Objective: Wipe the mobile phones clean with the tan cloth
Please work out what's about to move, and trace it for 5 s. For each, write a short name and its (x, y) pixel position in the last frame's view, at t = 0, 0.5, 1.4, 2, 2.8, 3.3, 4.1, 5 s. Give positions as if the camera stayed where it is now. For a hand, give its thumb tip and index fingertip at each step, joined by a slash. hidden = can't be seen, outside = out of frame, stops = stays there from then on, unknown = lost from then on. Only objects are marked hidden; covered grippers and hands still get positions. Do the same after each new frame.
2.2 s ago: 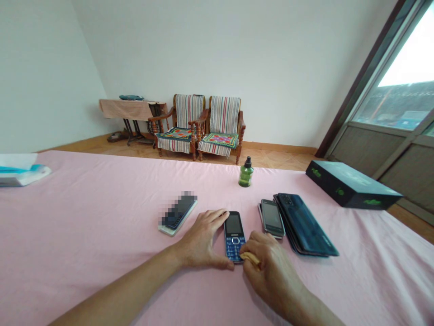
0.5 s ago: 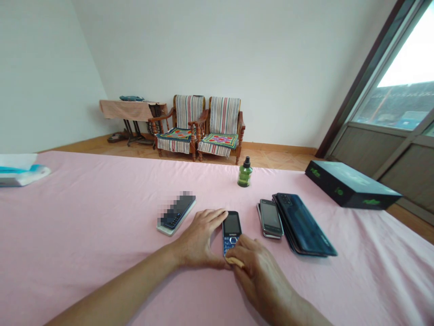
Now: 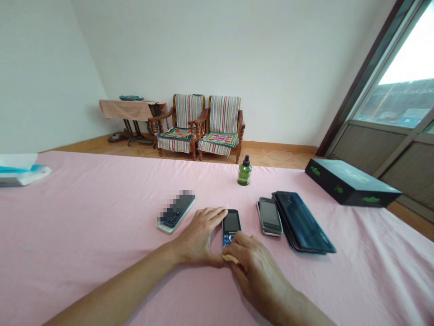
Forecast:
tan cloth: (231, 259) (244, 257) (240, 245) (236, 240) (237, 250) (233, 242) (250, 239) (244, 248)
right hand: (234, 261)/(226, 271) (250, 261)/(239, 268) (245, 248)/(233, 253) (242, 243)/(230, 249) (241, 251)/(234, 262) (244, 247)/(229, 251) (252, 245)/(240, 247) (249, 253)/(237, 258)

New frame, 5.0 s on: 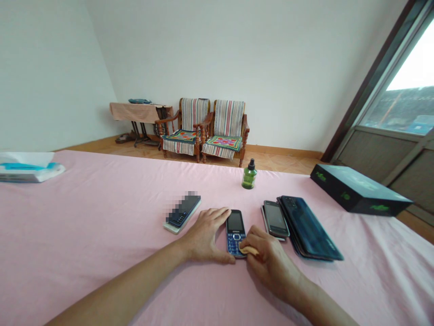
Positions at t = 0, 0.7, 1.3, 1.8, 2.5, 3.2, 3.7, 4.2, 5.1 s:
tan cloth: (249, 251) (249, 259) (237, 258) (254, 244) (245, 244) (239, 258) (237, 251) (249, 252) (240, 245)
left hand: (237, 265)/(236, 213) (237, 266)/(233, 211) (234, 262)/(233, 211) (235, 266)/(232, 211) (234, 266)/(233, 212) (234, 264)/(235, 212) (234, 266)/(235, 212) (236, 267)/(234, 212) (243, 275)/(238, 219)
right hand: (254, 256)/(242, 260) (249, 261)/(241, 267) (242, 261)/(234, 269) (254, 248)/(245, 247) (246, 248)/(233, 247) (241, 259)/(230, 267) (242, 254)/(232, 260) (252, 256)/(243, 260) (245, 250)/(232, 250)

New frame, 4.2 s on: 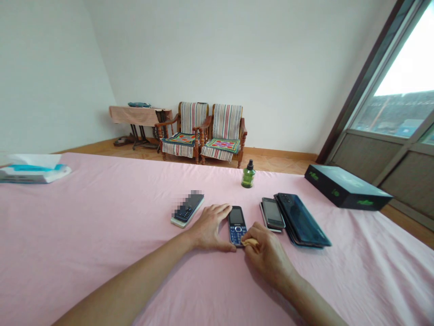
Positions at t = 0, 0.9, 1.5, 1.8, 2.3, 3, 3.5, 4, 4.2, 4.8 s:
tan cloth: (250, 242) (241, 236) (253, 233) (243, 239) (254, 233) (241, 235) (243, 236) (232, 228) (233, 238) (241, 245)
blue keypad phone: (237, 225) (241, 230) (242, 232) (241, 231) (241, 233) (236, 233) stops
left hand: (238, 255)/(235, 208) (245, 262)/(239, 213) (247, 264)/(238, 212) (239, 256)/(237, 212) (241, 265)/(238, 209) (235, 266)/(237, 212) stops
right hand: (252, 245)/(245, 248) (246, 240)/(234, 240) (257, 235)/(249, 237) (248, 244)/(238, 247) (258, 238)/(249, 238) (247, 240)/(238, 243) (246, 239)/(240, 242) (237, 231)/(225, 234) (238, 240)/(228, 244) (244, 249)/(235, 255)

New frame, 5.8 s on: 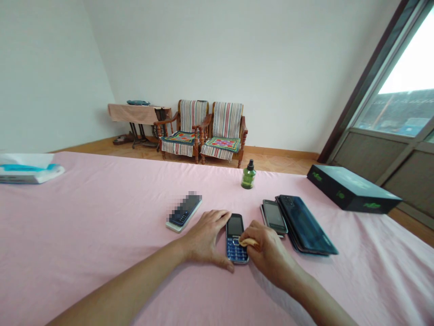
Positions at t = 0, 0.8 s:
tan cloth: (248, 242) (253, 249)
right hand: (253, 247)/(241, 250) (257, 252)/(249, 261)

